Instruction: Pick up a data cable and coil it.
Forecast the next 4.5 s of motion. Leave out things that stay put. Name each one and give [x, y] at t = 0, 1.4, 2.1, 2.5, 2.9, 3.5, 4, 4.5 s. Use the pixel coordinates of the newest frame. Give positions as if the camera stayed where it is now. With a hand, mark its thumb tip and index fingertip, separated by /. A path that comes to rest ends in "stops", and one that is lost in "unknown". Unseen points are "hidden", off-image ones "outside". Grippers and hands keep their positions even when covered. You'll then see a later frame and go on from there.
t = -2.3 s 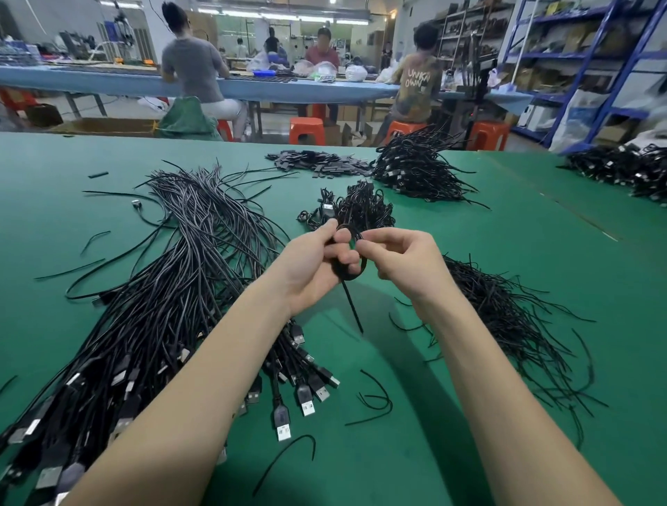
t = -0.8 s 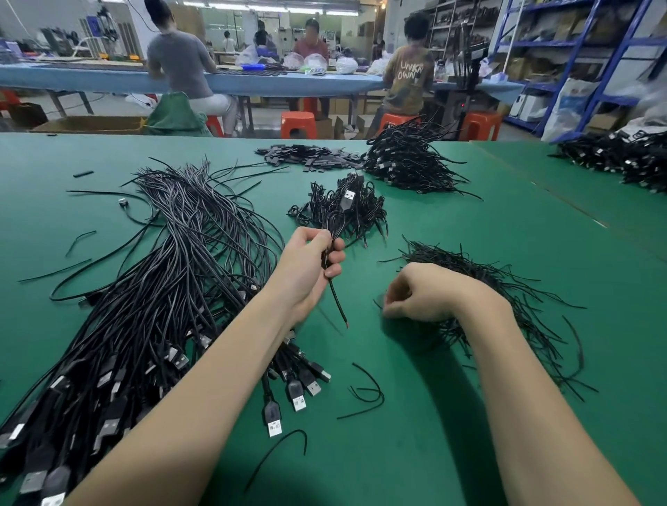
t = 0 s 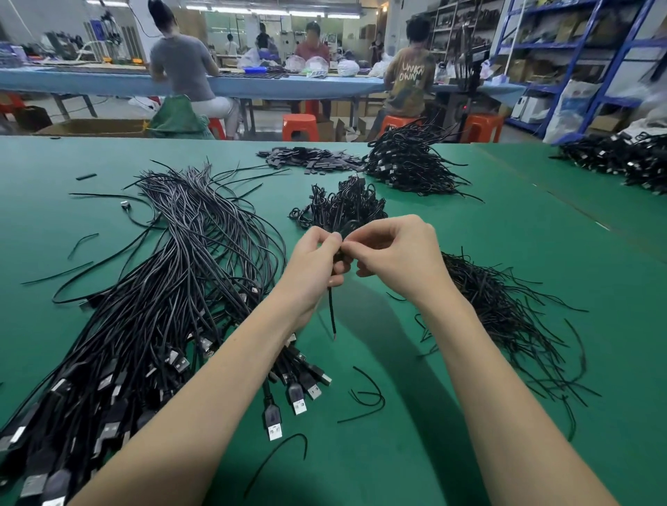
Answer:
black USB cable: [340, 254] [354, 240] [350, 252] [340, 252] [349, 234] [340, 239] [335, 245] [331, 250]
black twist tie: [343, 248] [355, 230] [356, 247] [350, 242] [356, 245] [349, 239] [346, 239] [343, 247]
left hand: [335, 235]/[336, 247] [351, 235]/[346, 240] [358, 250]/[357, 244] [346, 233]/[348, 240] [352, 242]/[346, 229] [345, 236]/[335, 224] [338, 233]/[331, 228] [337, 243]/[329, 239]
right hand: [349, 245]/[345, 248] [349, 216]/[353, 216] [354, 240]/[360, 250] [358, 238]/[359, 244] [352, 243]/[357, 248] [347, 242]/[354, 247] [352, 241]/[351, 238] [352, 261]/[344, 242]

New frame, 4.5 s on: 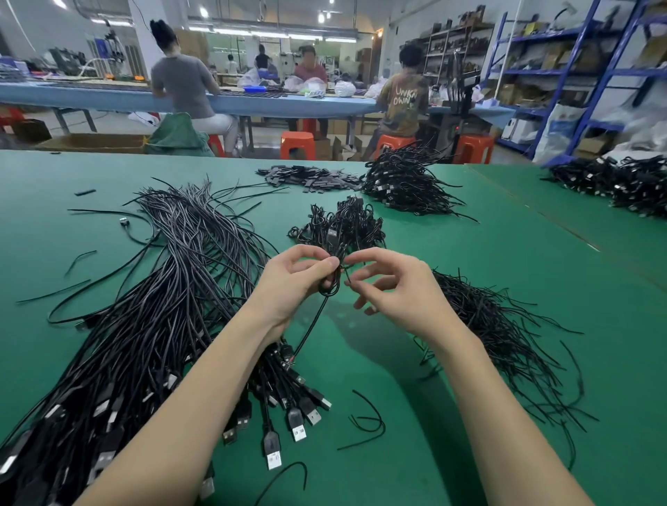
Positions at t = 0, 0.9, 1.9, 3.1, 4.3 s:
black USB cable: [330, 271] [344, 267] [335, 274] hidden hidden
left hand: [336, 264]/[329, 260] [351, 268]/[342, 253] [341, 266]/[334, 263] [325, 241]/[327, 246] [356, 260]/[350, 302]
right hand: [352, 283]/[344, 263] [355, 283]/[347, 282] [348, 272]/[347, 269] [340, 283]/[335, 296] [347, 259]/[348, 264]

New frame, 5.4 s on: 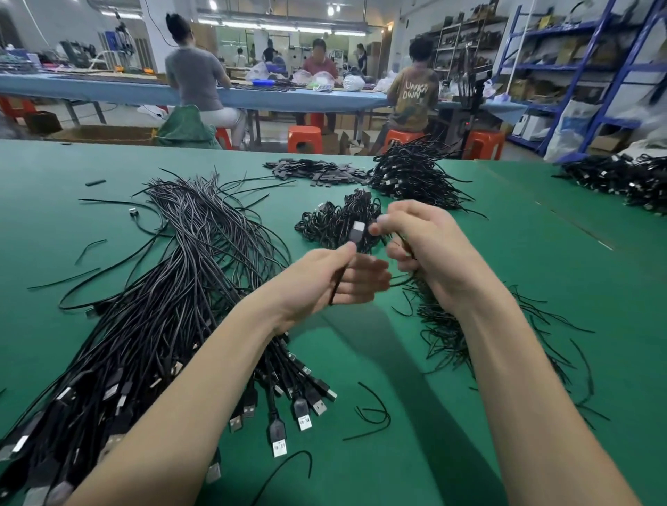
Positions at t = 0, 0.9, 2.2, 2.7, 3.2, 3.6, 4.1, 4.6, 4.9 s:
black USB cable: [346, 261] [338, 268] [324, 252] [333, 256] [344, 245] [344, 248] [345, 264] [337, 268] [339, 264]
black twist tie: hidden hidden hidden hidden hidden hidden hidden [386, 286] [371, 271]
left hand: [354, 243]/[383, 269] [349, 244]/[376, 271] [325, 229]/[358, 243] [322, 220]/[317, 244] [340, 242]/[347, 251] [344, 253]/[352, 262] [338, 263]/[339, 263] stops
right hand: [376, 225]/[381, 222] [376, 243]/[373, 230] [330, 279]/[339, 270] [346, 261]/[338, 256] [356, 243]/[353, 240] [344, 235]/[344, 238] [382, 267]/[384, 276] [389, 289]/[390, 296] [364, 254]/[363, 260]

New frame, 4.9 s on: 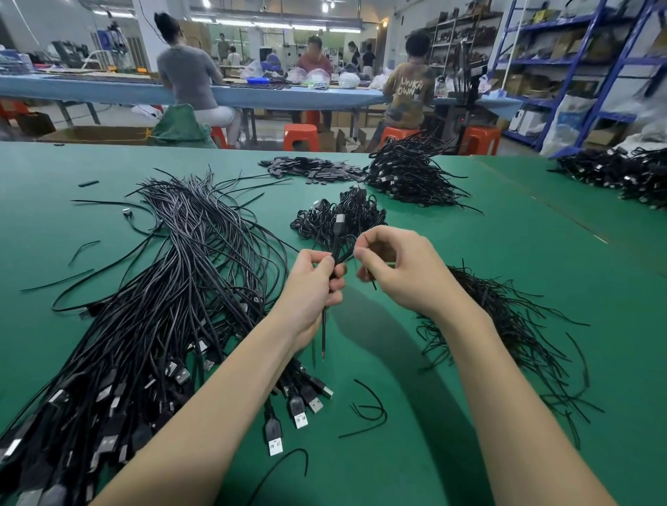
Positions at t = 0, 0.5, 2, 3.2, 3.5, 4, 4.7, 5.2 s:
black USB cable: [335, 261] [341, 270] [349, 265] [338, 260] [338, 247] [329, 254] [327, 257] [323, 256]
black twist tie: [366, 268] [342, 260] [351, 257] [345, 248] [346, 246] [337, 245] stops
left hand: [330, 261]/[330, 259] [333, 260]/[335, 264] [350, 261]/[347, 264] [341, 249]/[344, 246] [341, 247]/[339, 235] [332, 246]/[340, 243] [332, 246]/[334, 241] [329, 244]/[330, 239]
right hand: [358, 250]/[358, 257] [349, 258]/[335, 258] [357, 256]/[385, 239] [349, 249]/[348, 253] [344, 251]/[342, 252] [344, 253]/[341, 240] [339, 260]/[340, 246] [342, 248]/[350, 235]

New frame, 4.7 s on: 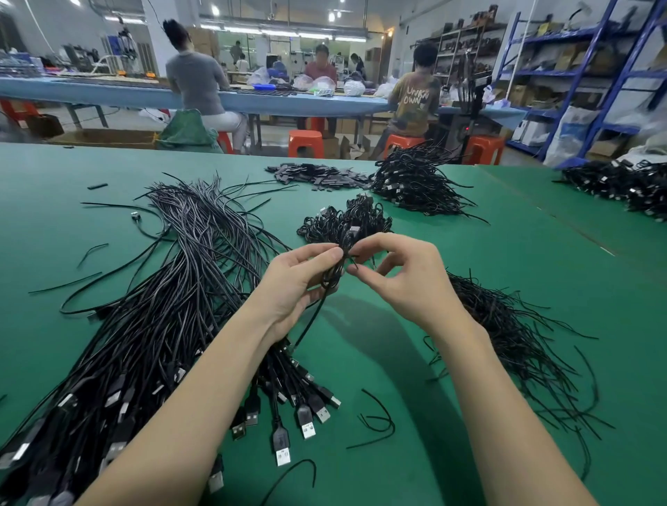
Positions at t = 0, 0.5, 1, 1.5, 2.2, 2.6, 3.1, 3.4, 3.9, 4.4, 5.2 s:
black USB cable: [337, 266] [332, 265] [336, 266] [336, 272] [341, 263] [341, 213] hidden hidden hidden hidden hidden
black USB cable: hidden hidden hidden hidden hidden hidden hidden [339, 285] [326, 295] [386, 310] [343, 284]
left hand: [342, 255]/[343, 250] [338, 252]/[339, 248] [342, 255]/[344, 251] [339, 259]/[343, 257] [343, 253]/[339, 247] [341, 202]/[337, 199] [330, 227]/[329, 221] [337, 274]/[340, 281] [310, 243]/[326, 268] [352, 267]/[349, 296] [295, 210]/[293, 247]
right hand: [348, 269]/[349, 255] [352, 257]/[359, 244] [353, 262]/[349, 272] [347, 276]/[352, 276] [350, 253]/[352, 263] [354, 265]/[344, 295] [358, 270]/[349, 296] [352, 277]/[345, 299] [318, 310]/[327, 316] [410, 230]/[399, 240] [362, 282]/[371, 289]

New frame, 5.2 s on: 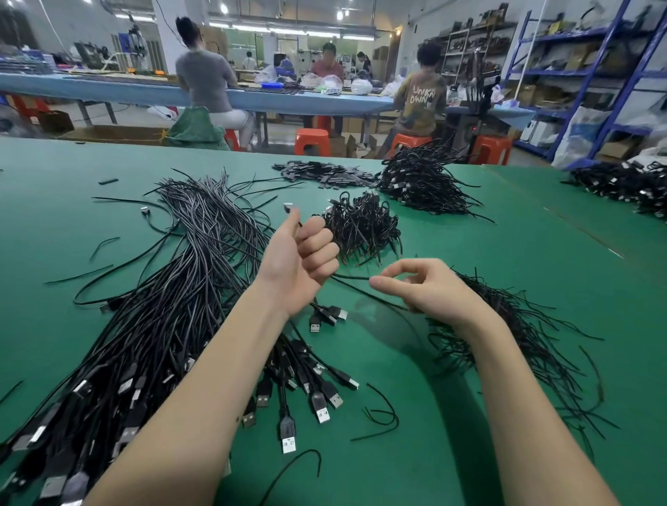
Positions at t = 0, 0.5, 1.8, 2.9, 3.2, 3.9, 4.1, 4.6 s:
black USB cable: [349, 280] [344, 262] [350, 281] [350, 269] [351, 259] [355, 246] [373, 243] [365, 265]
left hand: [303, 206]/[301, 242] [347, 230]/[382, 252] [360, 256]/[384, 292] [343, 224]/[336, 251] [333, 228]/[342, 250] [344, 256]/[350, 264] [364, 267]/[374, 242] [355, 261]/[354, 268]
right hand: [368, 278]/[377, 285] [362, 259]/[355, 260] [380, 243]/[374, 240] [359, 254]/[358, 259] [363, 251]/[363, 256] [351, 242]/[356, 245] [355, 242]/[364, 258] [422, 262]/[427, 271]

